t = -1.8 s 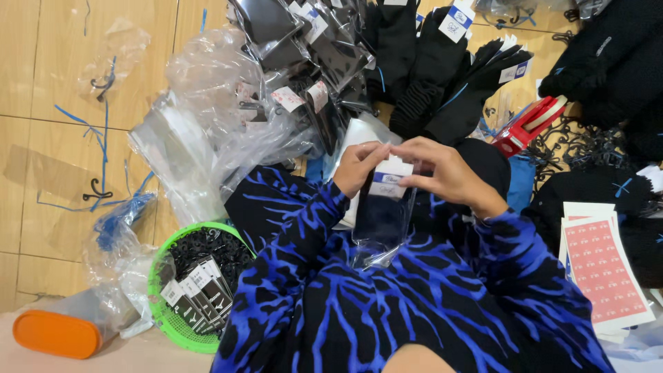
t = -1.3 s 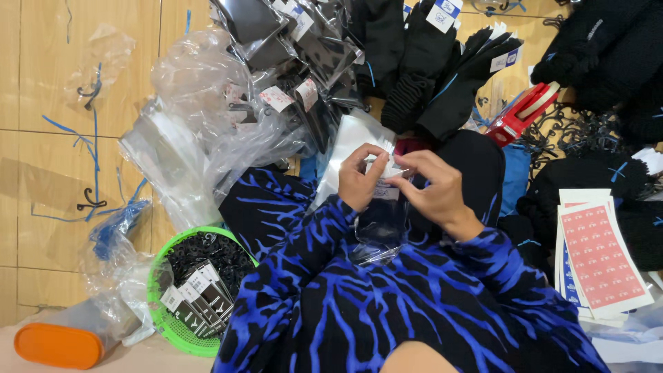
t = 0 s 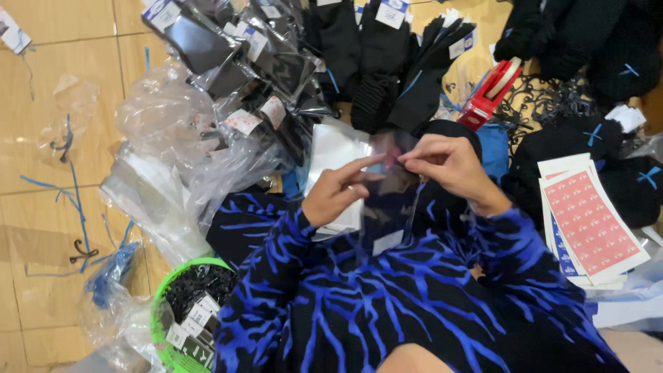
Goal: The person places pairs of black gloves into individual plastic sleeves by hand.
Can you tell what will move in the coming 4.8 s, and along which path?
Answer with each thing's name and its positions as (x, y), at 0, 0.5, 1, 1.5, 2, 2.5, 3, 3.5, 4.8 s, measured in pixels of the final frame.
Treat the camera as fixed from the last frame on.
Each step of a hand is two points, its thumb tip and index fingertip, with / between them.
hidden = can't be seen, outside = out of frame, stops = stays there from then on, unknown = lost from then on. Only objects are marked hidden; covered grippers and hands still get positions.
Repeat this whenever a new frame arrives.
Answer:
black gloves in plastic sleeve: (390, 197) (369, 193) (380, 175) (376, 158) (227, 33) stops
pair of black gloves with label: hidden hidden hidden hidden (434, 76) (445, 108) (441, 119) (416, 122) (343, 144)
clear plastic sleeve: hidden hidden hidden hidden (340, 177) (340, 177) (338, 174) (315, 106) (313, 62)
left hand: (369, 183)/(381, 158) (332, 161)/(342, 158) (353, 143)/(358, 144) (367, 140)/(353, 108) (323, 167)/(308, 159) (311, 169)/(304, 176) (312, 160)/(300, 168) (321, 123)/(327, 121) (294, 99)/(321, 62)
right hand: (404, 165)/(402, 158) (472, 98)/(479, 98) (470, 127)/(472, 129) (387, 150)/(405, 144) (417, 118)/(414, 103) (450, 115)/(452, 101) (447, 120)/(465, 119) (427, 131)/(426, 101) (354, 143)/(360, 139)

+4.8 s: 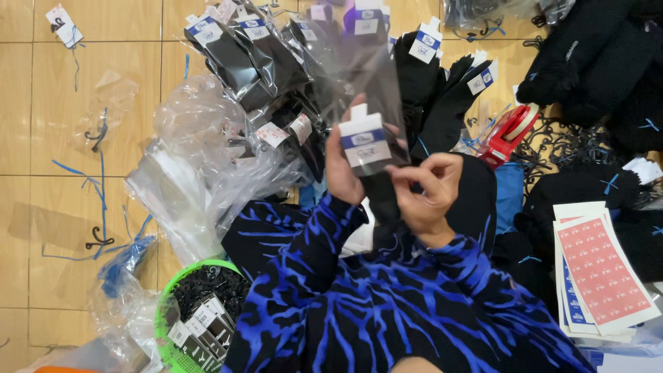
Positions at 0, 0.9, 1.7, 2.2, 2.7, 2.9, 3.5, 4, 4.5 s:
pair of black gloves with label: (373, 171) (372, 140) (374, 217) (375, 233) (377, 231) (379, 231) (384, 229) (397, 209) (414, 204)
clear plastic sleeve: (355, 93) (369, 135) (371, 227) (374, 239) (375, 236) (378, 236) (382, 235) (393, 216) (414, 202)
left hand: (334, 126)/(363, 94) (361, 145)/(392, 139) (376, 165)/(377, 174) (384, 193)/(384, 195) (383, 191)/(393, 193) (381, 189)/(388, 192) (389, 187)/(390, 197) (397, 208)/(395, 185) (370, 184)/(377, 173)
right hand: (383, 171)/(390, 168) (382, 181)/(362, 151) (385, 190)/(379, 164) (393, 207)/(386, 178) (400, 212)/(400, 191) (396, 208)/(398, 197) (394, 197)/(396, 194) (427, 169)/(430, 172) (426, 201)/(423, 180)

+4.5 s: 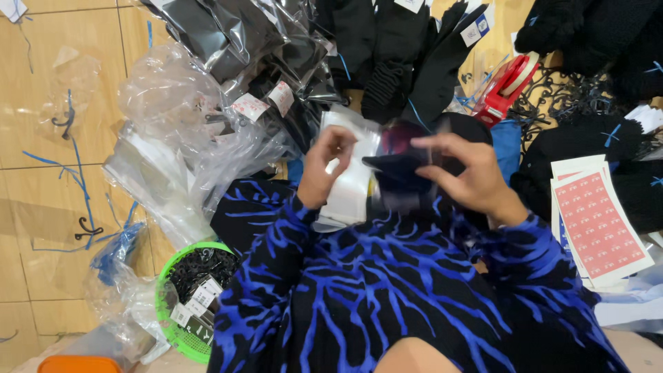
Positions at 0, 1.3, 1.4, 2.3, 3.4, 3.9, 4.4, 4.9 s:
pair of black gloves with label: (402, 174) (393, 186) (396, 181) outside stops
clear plastic sleeve: (402, 172) (394, 180) (396, 176) outside stops
pair of black gloves with label: hidden hidden hidden (447, 64) (433, 98) (350, 145) (360, 86) (352, 116)
clear plastic sleeve: hidden hidden hidden (348, 166) (339, 134) (337, 74) (344, 65) (355, 116)
left hand: (353, 156)/(361, 143) (376, 157)/(377, 148) (378, 157)/(381, 143) (329, 170)/(316, 155) (331, 120)/(330, 123) (309, 97)/(342, 79) (337, 123)/(355, 109) (338, 112)/(371, 112)
right hand: (415, 170)/(410, 148) (482, 122)/(486, 126) (467, 113)/(464, 115) (450, 88)/(457, 76) (437, 106)/(454, 94) (370, 153)/(361, 128) (370, 178)/(354, 117) (375, 175)/(356, 152)

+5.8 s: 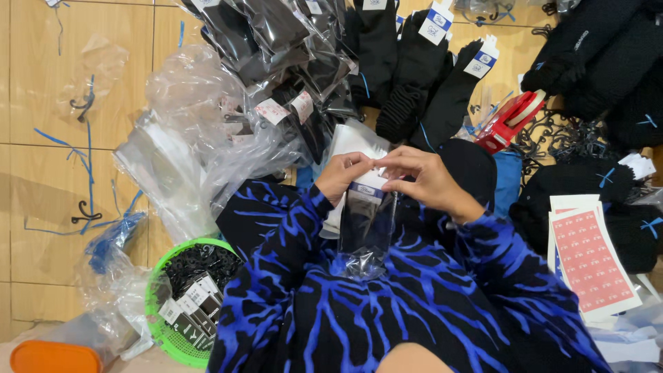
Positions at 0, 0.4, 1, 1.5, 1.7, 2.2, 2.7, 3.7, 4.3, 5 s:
pair of black gloves with label: (367, 212) (380, 213) (397, 168) (402, 202) (397, 201) (405, 200) (360, 70) hidden hidden hidden
clear plastic sleeve: (366, 221) (377, 221) (396, 170) (400, 197) (396, 195) (405, 195) (361, 68) hidden hidden hidden
pile of packaged black gloves: (275, 54) (275, 54) (275, 54) (275, 54) (275, 54) (275, 54) (275, 54) (259, 10) (271, 42) (271, 42)
tied bundle of black gloves: (373, 49) (373, 49) (373, 49) (373, 49) (373, 49) (373, 49) (373, 49) outside (454, 96) (461, 141)
left hand: (373, 162)/(373, 164) (379, 163)/(379, 163) (374, 154)/(381, 166) (373, 165)/(388, 166) (366, 167)/(381, 166) (392, 171)/(392, 164) (352, 99)/(343, 68) (294, 79)/(271, 38) (339, 165)/(329, 168) (333, 167)/(330, 168)
right hand: (383, 186)/(378, 163) (386, 174)/(391, 178) (417, 184)/(408, 169) (457, 147)/(452, 144) (498, 129)/(508, 131) (487, 150)/(493, 154) (391, 81)/(400, 78) (360, 3)/outside (450, 102)/(472, 88) (418, 165)/(423, 150)

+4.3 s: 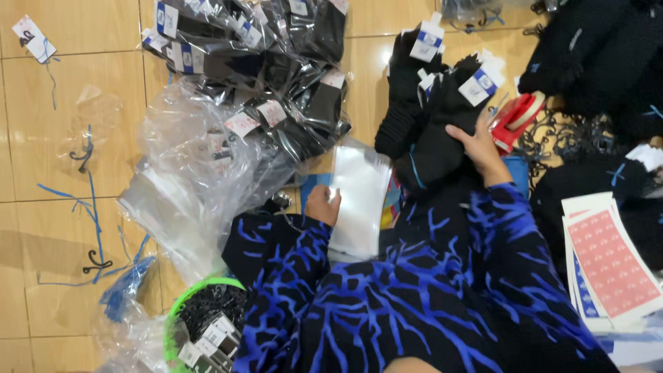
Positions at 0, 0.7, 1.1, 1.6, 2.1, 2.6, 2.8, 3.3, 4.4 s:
tied bundle of black gloves: (448, 124) (452, 145) stops
pair of black gloves with label: hidden (458, 145) (521, 114) (427, 177) (418, 180) (391, 251) (383, 245) (377, 238) (417, 226)
clear plastic sleeve: (358, 199) (358, 199) (358, 199) (356, 199) (353, 198) (323, 182) (328, 182) (365, 166) (408, 219)
left hand: (339, 190)/(329, 194) (334, 189)/(331, 191) (334, 190)/(330, 197) (340, 191)/(328, 196) (344, 187)/(344, 188) (319, 168)/(327, 173) (335, 188)/(345, 166) (355, 216)/(368, 167) (358, 202)/(392, 207)
right hand: (444, 121)/(466, 103) (419, 188)/(423, 174) (526, 129)/(551, 120) (440, 174)/(448, 164) (429, 192)/(441, 180) (408, 250)/(390, 231) (397, 249)/(382, 229) (394, 242)/(389, 219) (428, 278)/(427, 273)

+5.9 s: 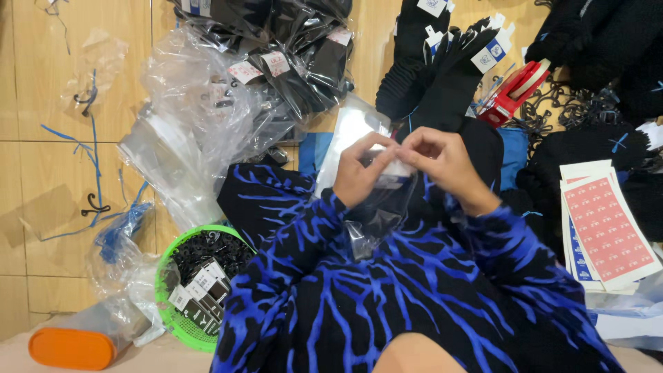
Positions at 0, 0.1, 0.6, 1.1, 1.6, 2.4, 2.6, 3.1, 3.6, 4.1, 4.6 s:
pair of black gloves with label: (383, 195) (387, 182) (399, 154) (412, 185) (404, 177) (392, 146) (325, 43) (296, 30) stops
clear plastic sleeve: (379, 205) (382, 195) (399, 157) (412, 180) (405, 171) (394, 140) (327, 46) (296, 30) stops
pair of black gloves with label: hidden hidden hidden hidden hidden hidden (453, 89) (502, 40) (437, 116) (433, 115) (377, 151)
clear plastic sleeve: hidden hidden hidden hidden hidden hidden (355, 152) (355, 152) (358, 148) (348, 111) (349, 68)
left hand: (397, 152)/(397, 143) (399, 169)/(397, 145) (364, 148)/(378, 154) (382, 149)/(399, 151) (374, 151)/(390, 143) (372, 140)/(358, 99) (326, 92)/(314, 63) (330, 150)/(325, 148) (346, 156)/(340, 158) (333, 100)/(334, 105) (345, 82)/(366, 80)
right hand: (400, 149)/(407, 158) (421, 136)/(425, 138) (425, 172)/(416, 161) (461, 122)/(456, 121) (501, 110)/(499, 111) (407, 153)/(427, 146) (407, 156)/(418, 134) (517, 53)/(545, 31) (446, 126)/(457, 118) (437, 129)/(454, 113) (393, 158)/(386, 133)

